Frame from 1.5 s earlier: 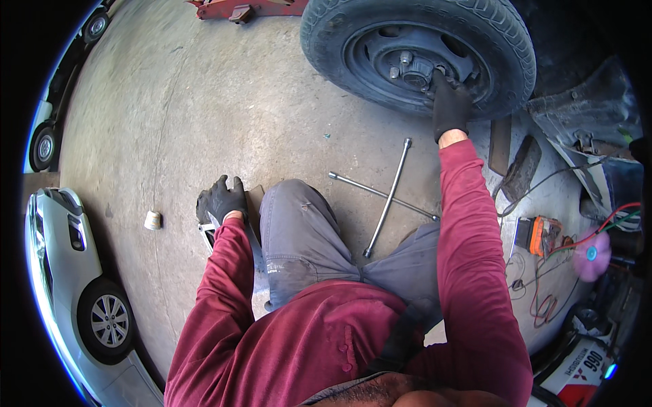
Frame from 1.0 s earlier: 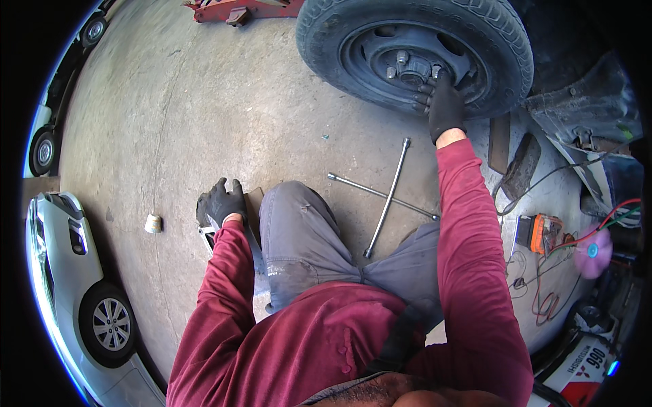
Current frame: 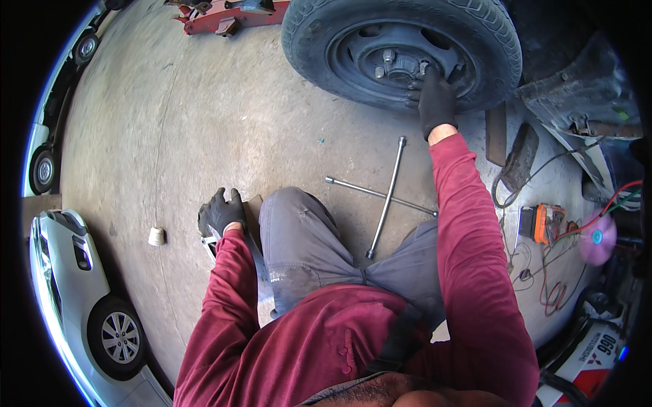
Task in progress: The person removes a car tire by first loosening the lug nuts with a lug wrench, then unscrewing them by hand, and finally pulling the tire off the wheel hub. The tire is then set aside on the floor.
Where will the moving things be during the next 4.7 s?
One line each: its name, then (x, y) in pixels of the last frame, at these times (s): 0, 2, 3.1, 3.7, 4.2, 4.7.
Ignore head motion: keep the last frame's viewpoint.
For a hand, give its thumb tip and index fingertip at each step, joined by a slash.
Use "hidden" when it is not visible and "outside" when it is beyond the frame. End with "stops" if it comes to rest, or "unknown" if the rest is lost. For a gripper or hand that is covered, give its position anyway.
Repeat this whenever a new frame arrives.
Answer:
left hand: (233, 191)/(220, 190) (233, 194)/(220, 194) (230, 191)/(217, 190) (231, 191)/(218, 190) (231, 191)/(218, 189) (312, 127)/(295, 113)
right hand: (427, 67)/(415, 79) (421, 73)/(414, 78) (421, 66)/(412, 71) (418, 69)/(417, 69) (429, 73)/(420, 74) (484, 6)/outside

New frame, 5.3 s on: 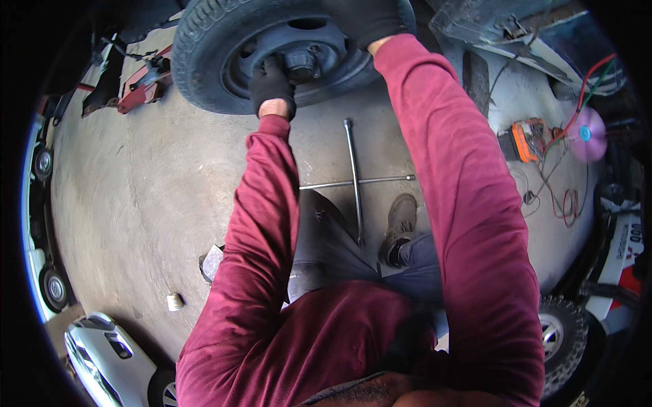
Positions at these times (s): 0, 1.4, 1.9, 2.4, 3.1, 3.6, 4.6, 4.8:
left hand: (275, 55)/(281, 65) (259, 68)/(258, 80) (265, 63)/(266, 71) (264, 65)/(262, 74) (270, 62)/(267, 69) stops

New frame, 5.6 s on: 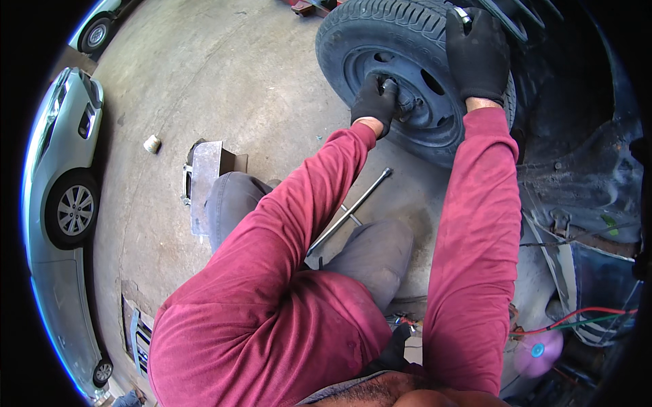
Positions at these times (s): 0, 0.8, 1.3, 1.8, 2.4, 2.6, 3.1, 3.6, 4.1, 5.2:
chrome lug nut: (388, 83) (387, 80) (386, 81) (384, 81) (384, 81) (386, 81) (384, 81) (385, 80) (358, 103) hidden
left hand: (393, 81)/(384, 81) (391, 81)/(382, 79) (390, 80)/(382, 79) (390, 81)/(382, 83) (391, 81)/(384, 83) (388, 78)/(384, 80) (389, 81)/(382, 81) (387, 79)/(388, 89) (350, 98)/(365, 103) (376, 96)/(382, 109)
right hand: (448, 14)/(467, 11) (455, 15)/(468, 19) (455, 15)/(468, 19) (455, 14)/(468, 18) (450, 15)/(468, 13) (449, 13)/(467, 11) (455, 15)/(469, 18) (454, 15)/(468, 18) (456, 15)/(469, 18) (473, 25)/(486, 30)

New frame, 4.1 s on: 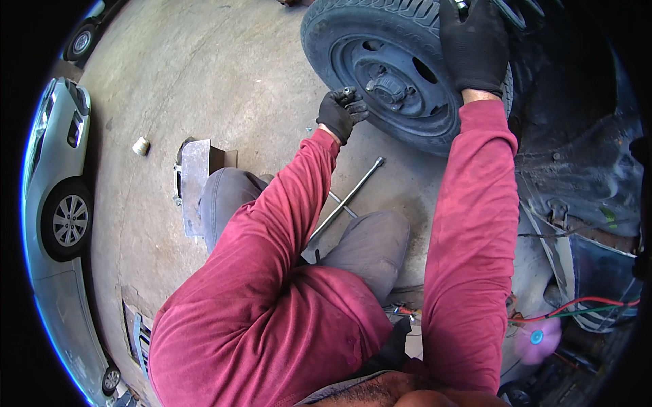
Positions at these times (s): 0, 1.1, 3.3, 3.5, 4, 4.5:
cross-shaped lug wrench: (341, 203) (341, 203) (345, 172) (332, 167) (282, 161) (309, 167)
left hand: (338, 88)/(354, 92) (366, 85)/(372, 98) (343, 176)/(346, 180) (332, 171)/(332, 177) (282, 165)/(278, 143) (310, 152)/(313, 166)
right hand: outside/(463, 4) (469, 11)/(484, 16) unknown

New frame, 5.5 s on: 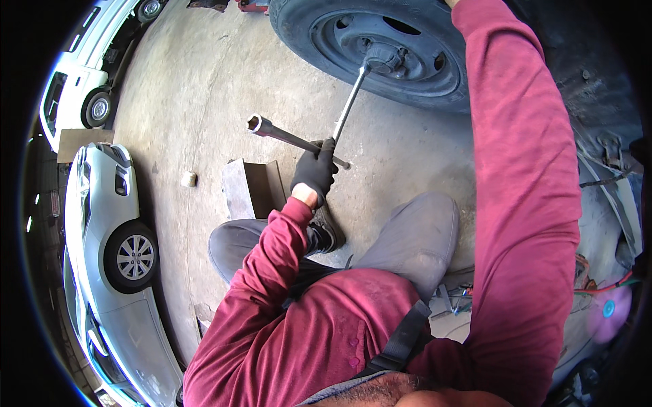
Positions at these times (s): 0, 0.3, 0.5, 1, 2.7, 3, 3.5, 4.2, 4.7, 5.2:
cross-shaped lug wrench: (327, 154) (328, 150) (331, 152) (336, 152) (334, 157) (337, 158) (331, 153) (332, 152) (336, 154) (332, 174)
left hand: (331, 141)/(332, 150) (309, 133)/(330, 153) (323, 137)/(338, 162) (357, 161)/(337, 157) (333, 161)/(333, 155) (344, 160)/(332, 145) (326, 143)/(337, 157) (321, 143)/(337, 159) (332, 156)/(344, 165) (328, 162)/(344, 183)

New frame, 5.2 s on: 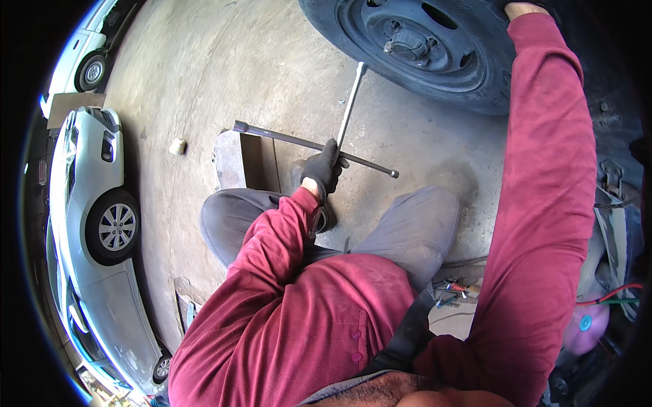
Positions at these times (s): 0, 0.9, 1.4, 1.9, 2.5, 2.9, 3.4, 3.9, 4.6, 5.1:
cross-shaped lug wrench: (335, 154) (352, 133) stops
left hand: (332, 141)/(345, 165) (372, 74)/(378, 81) (391, 43)/(405, 53) (392, 49)/(403, 57) (387, 46)/(401, 56) (386, 46)/(398, 54) (390, 48)/(402, 56) (381, 46)/(398, 56) (382, 47)/(398, 55) (386, 47)/(399, 52)

